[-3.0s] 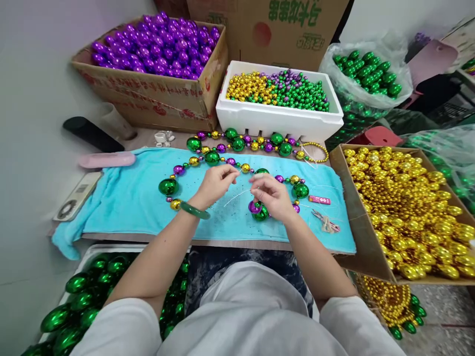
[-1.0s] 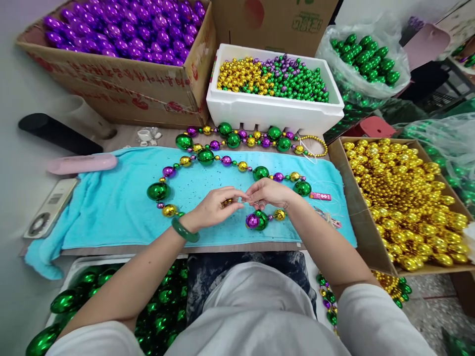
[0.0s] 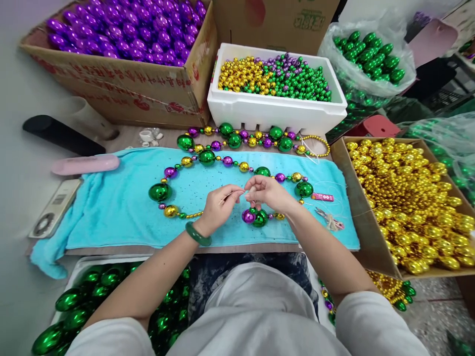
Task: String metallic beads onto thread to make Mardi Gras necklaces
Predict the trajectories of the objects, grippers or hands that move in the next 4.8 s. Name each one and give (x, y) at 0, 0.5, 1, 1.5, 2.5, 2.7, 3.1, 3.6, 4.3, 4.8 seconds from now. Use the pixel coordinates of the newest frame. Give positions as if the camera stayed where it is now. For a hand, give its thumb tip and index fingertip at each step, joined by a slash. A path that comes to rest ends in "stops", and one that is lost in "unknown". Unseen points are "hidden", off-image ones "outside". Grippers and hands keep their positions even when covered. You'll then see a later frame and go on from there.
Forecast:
left hand: (241, 192)/(244, 195) (245, 194)/(242, 196) (244, 203)/(249, 198) (237, 197)/(236, 202) (238, 197)/(235, 200) (236, 192)/(235, 195) (236, 192)/(236, 193) (228, 189)/(228, 191) (233, 198)/(229, 205) (242, 215)/(239, 221)
right hand: (243, 197)/(246, 190) (252, 204)/(246, 209) (246, 205)/(248, 204) (246, 195)/(241, 199) (233, 193)/(226, 193) (236, 200)/(230, 195) (241, 194)/(243, 194) (257, 185)/(261, 189) (246, 185)/(255, 184) (248, 202)/(255, 202)

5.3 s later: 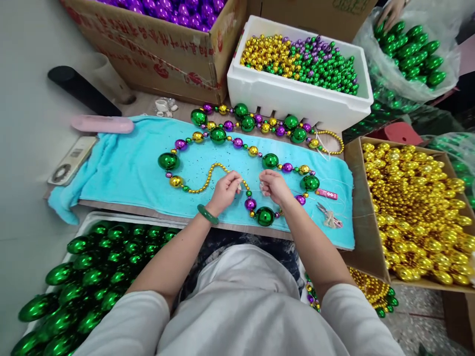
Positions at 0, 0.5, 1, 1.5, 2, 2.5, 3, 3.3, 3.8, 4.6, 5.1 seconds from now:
left hand: (244, 179)/(240, 184) (240, 189)/(237, 195) (238, 173)/(235, 178) (235, 175)/(232, 181) (240, 180)/(237, 185) (242, 184)/(239, 188) (248, 194)/(248, 199) (246, 192)/(245, 198) (251, 195)/(251, 200) (254, 198)/(258, 202) (259, 197)/(257, 203)
right hand: (257, 179)/(263, 178) (259, 177)/(266, 175) (265, 168)/(272, 174) (271, 165)/(275, 170) (270, 166)/(275, 171) (266, 171)/(272, 176) (260, 187)/(265, 191) (262, 183)/(267, 189) (260, 181)/(267, 185) (268, 176)/(274, 178) (270, 177)/(275, 180)

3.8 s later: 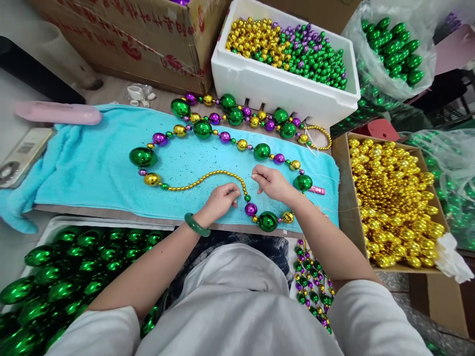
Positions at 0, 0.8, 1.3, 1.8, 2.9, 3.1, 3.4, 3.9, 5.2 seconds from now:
left hand: (240, 193)/(241, 198) (243, 196)/(247, 200) (248, 195)/(247, 201) (253, 199)/(247, 204) (242, 201)/(241, 203) (243, 200)/(241, 203) (246, 198)/(244, 202) (239, 194)/(240, 197) (243, 194)/(246, 196)
right hand: (250, 179)/(257, 183) (257, 173)/(264, 175) (259, 174)/(265, 176) (231, 210)/(227, 211) (249, 199)/(243, 194) (245, 206)/(241, 200) (242, 210)/(241, 205) (255, 189)/(256, 190) (251, 177)/(256, 179)

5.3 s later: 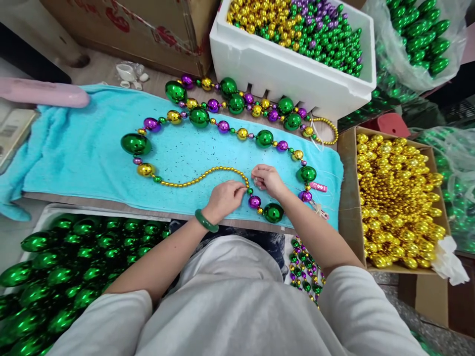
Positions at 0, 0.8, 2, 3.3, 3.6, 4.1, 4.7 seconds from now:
left hand: (245, 189)/(246, 190) (237, 184)/(236, 189) (236, 169)/(236, 174) (242, 170)/(240, 176) (249, 171)/(245, 180) (256, 176)/(253, 162) (261, 174)/(258, 173)
right hand: (250, 172)/(255, 175) (256, 165)/(261, 167) (263, 166)/(263, 162) (264, 164)/(267, 162) (260, 173)/(255, 175) (265, 170)/(264, 162) (253, 166)/(249, 161)

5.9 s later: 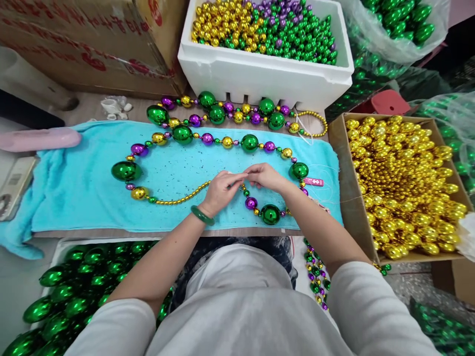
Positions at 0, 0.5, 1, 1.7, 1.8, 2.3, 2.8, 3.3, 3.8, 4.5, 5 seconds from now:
left hand: (243, 181)/(249, 177) (241, 182)/(246, 183) (229, 191)/(231, 195) (231, 174)/(232, 175) (230, 174)/(231, 174) (228, 175)/(230, 174) (227, 174)/(228, 174) (229, 172)/(226, 175) (231, 175)/(228, 178) (237, 181)/(236, 184) (243, 181)/(244, 182)
right hand: (245, 178)/(243, 179) (248, 184)/(248, 183) (274, 185)/(271, 187) (254, 174)/(256, 174) (255, 174)/(257, 173) (258, 171)/(262, 169) (258, 171)/(261, 169) (258, 172)/(263, 170) (262, 169)/(268, 167) (252, 176)/(257, 173) (254, 179)/(256, 180)

